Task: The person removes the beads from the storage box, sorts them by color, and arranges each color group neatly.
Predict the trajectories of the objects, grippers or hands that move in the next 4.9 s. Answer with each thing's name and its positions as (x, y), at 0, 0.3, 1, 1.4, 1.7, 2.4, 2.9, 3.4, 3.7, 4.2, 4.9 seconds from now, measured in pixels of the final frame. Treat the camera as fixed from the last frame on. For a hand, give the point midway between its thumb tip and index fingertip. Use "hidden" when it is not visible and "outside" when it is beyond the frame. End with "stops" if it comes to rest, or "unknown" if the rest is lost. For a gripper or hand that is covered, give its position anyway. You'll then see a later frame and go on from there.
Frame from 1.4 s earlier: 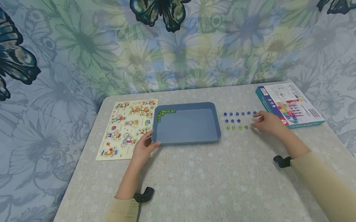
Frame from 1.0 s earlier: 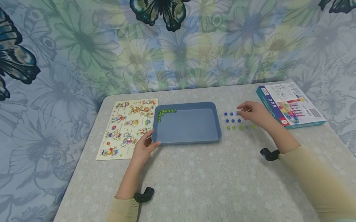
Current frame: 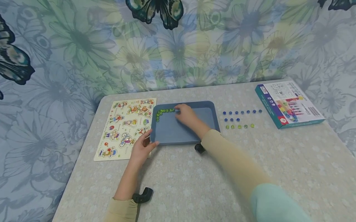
green glass bead: (173, 110) (173, 110) (172, 111) (172, 113) (170, 114) (205, 118) (258, 118) (258, 126) stops
right hand: (171, 112) (165, 112) (167, 114) (167, 116) (165, 115) (200, 118) (252, 118) (252, 126) stops

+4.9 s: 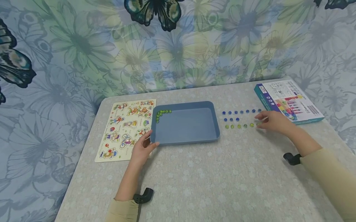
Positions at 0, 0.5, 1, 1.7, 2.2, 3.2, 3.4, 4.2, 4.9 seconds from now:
green glass bead: (157, 121) (157, 121) (157, 121) (157, 121) (157, 121) (157, 126) (164, 125) (262, 112) (264, 124)
right hand: (250, 123) (227, 116) (192, 122) (158, 124) (152, 123) (153, 129) (160, 125) (254, 112) (258, 125)

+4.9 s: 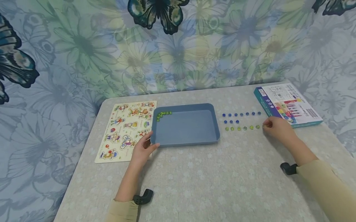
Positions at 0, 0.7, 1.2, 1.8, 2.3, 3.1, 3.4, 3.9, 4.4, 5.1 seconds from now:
green glass bead: (171, 113) (171, 113) (171, 113) (171, 113) (171, 113) (170, 113) (171, 113) (170, 111) (200, 110) (229, 135)
right hand: (258, 127) (257, 126) (240, 111) (180, 112) (165, 110) (165, 114) (168, 115) (166, 113) (195, 112) (225, 137)

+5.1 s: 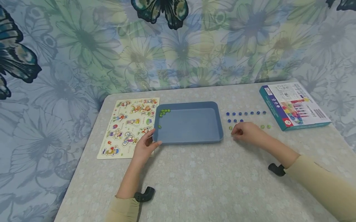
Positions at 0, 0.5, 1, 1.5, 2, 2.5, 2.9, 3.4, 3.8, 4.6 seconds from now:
green glass bead: (160, 127) (160, 127) (160, 127) (160, 127) (160, 127) (160, 127) (160, 129) (162, 136) (173, 135) (239, 138)
right hand: (228, 136) (225, 138) (225, 137) (213, 126) (174, 131) (156, 128) (154, 130) (159, 137) (169, 136) (233, 137)

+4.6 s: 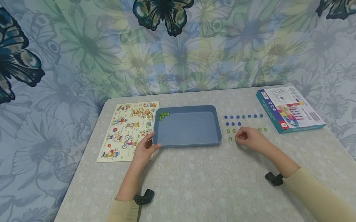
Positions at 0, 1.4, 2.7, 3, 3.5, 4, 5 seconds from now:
green glass bead: (161, 119) (161, 119) (161, 119) (161, 119) (159, 122) (163, 125) (239, 131)
right hand: (231, 139) (230, 139) (159, 121) (156, 120) (154, 124) (158, 126) (235, 132)

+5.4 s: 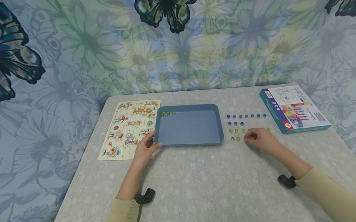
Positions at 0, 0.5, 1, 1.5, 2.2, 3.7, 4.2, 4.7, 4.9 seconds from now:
green glass bead: (174, 112) (174, 112) (174, 112) (174, 112) (174, 112) (175, 113) (177, 110) (209, 119) (235, 125)
right hand: (241, 140) (239, 139) (239, 135) (223, 120) (177, 104) (172, 116) (172, 110) (204, 120) (229, 125)

